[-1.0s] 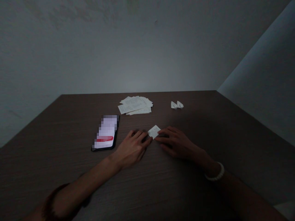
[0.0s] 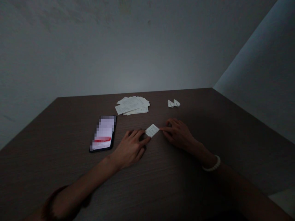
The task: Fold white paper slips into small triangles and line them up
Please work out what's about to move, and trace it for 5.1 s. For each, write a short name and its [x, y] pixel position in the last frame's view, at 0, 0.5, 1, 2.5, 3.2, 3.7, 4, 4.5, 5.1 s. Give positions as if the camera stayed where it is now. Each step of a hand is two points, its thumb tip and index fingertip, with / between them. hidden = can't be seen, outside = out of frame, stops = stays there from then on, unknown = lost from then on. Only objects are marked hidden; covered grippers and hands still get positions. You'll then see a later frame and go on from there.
folded white printed paper slip: [152, 131] [152, 134] [151, 133] [152, 138] [154, 138] stops
left hand: [143, 148]/[152, 139] [147, 142]/[148, 141] [146, 141]/[147, 131] [147, 151]/[154, 142] [147, 148]/[152, 146] [147, 148]/[151, 145] [145, 146]/[150, 146] [147, 141]/[148, 143] [145, 142]/[149, 144]
right hand: [164, 132]/[160, 129] [157, 136]/[155, 128] [157, 136]/[155, 127] [159, 136]/[157, 137] [158, 145]/[155, 137] [157, 145]/[155, 136] [157, 145]/[152, 133] stops

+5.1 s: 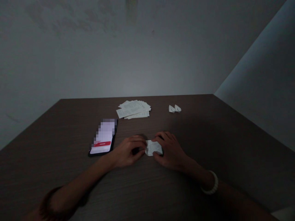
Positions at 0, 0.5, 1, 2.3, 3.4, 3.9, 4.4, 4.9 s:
left hand: [145, 150]/[148, 152] [144, 150]/[147, 152] [148, 145]/[148, 147] [148, 145]/[148, 147] [148, 145]/[149, 148] [148, 145]/[149, 148] [146, 156]/[151, 159] [145, 158]/[147, 160]
right hand: [155, 153]/[153, 141] [155, 153]/[152, 141] [155, 153]/[152, 139] [155, 154]/[152, 141] [161, 159]/[152, 158] [162, 159]/[155, 162] [158, 150]/[154, 149] [158, 154]/[153, 149]

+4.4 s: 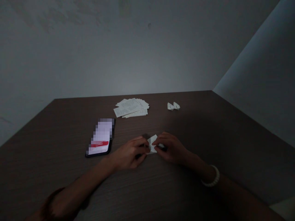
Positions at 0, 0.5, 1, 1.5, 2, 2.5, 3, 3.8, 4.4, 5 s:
left hand: [145, 155]/[150, 157] [144, 156]/[146, 158] [144, 155]/[146, 159] [149, 148]/[149, 151] [150, 144]/[149, 148] [150, 145]/[150, 146] [146, 143]/[148, 146] stops
right hand: [157, 148]/[153, 147] [158, 152]/[152, 147] [158, 151]/[153, 147] [159, 151]/[152, 139] [160, 150]/[153, 137] [160, 150]/[152, 137] [159, 152]/[153, 140] [158, 157]/[149, 156] stops

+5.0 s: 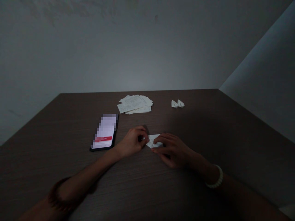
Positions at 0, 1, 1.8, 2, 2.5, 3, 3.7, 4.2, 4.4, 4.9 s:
left hand: [148, 140]/[149, 142] [147, 139]/[148, 141] [144, 150]/[152, 151] [144, 149]/[151, 151] [138, 141]/[142, 142] [139, 144]/[143, 144] [139, 143]/[144, 144] [141, 148]/[148, 146] [141, 150]/[150, 147] [146, 151]/[148, 150]
right hand: [161, 154]/[153, 152] [161, 153]/[153, 152] [160, 154]/[154, 153] [160, 154]/[154, 153] [160, 154]/[153, 152] [158, 153]/[153, 151] [161, 155]/[156, 155] [164, 149]/[155, 140] [163, 149]/[156, 142] [159, 143]/[157, 138]

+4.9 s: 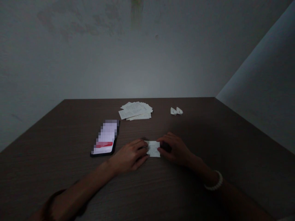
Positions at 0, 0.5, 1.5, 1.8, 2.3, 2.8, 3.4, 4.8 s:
folded white printed paper slip: [153, 149] [150, 147] [151, 143] [154, 146] [153, 148] [153, 149] [152, 150] [154, 149]
left hand: [148, 157]/[149, 156] [149, 157]/[150, 150] [144, 149]/[148, 139] [146, 155]/[153, 153] [148, 158]/[153, 158] [147, 156]/[151, 158] [144, 157]/[148, 159] [150, 148]/[150, 152]
right hand: [160, 149]/[158, 144] [159, 149]/[155, 146] [159, 141]/[157, 142] [159, 141]/[157, 141] [158, 149]/[157, 150] [158, 155]/[156, 150] [165, 163]/[154, 162] [157, 156]/[152, 142]

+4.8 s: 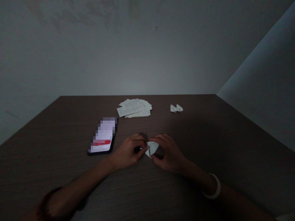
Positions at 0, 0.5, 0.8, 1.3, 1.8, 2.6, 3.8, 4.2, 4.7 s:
left hand: [146, 148]/[147, 152] [148, 146]/[146, 149] [147, 145]/[146, 148] [141, 153]/[146, 155] [146, 149]/[147, 151] [146, 153]/[147, 154] [143, 159]/[149, 160] [146, 152]/[149, 154] [145, 152]/[148, 155]
right hand: [154, 156]/[149, 141] [154, 154]/[150, 139] [154, 155]/[150, 142] [154, 155]/[151, 146] [154, 153]/[151, 146] [156, 147]/[155, 141] [157, 149]/[153, 146] [155, 157]/[153, 150] [157, 157]/[154, 150]

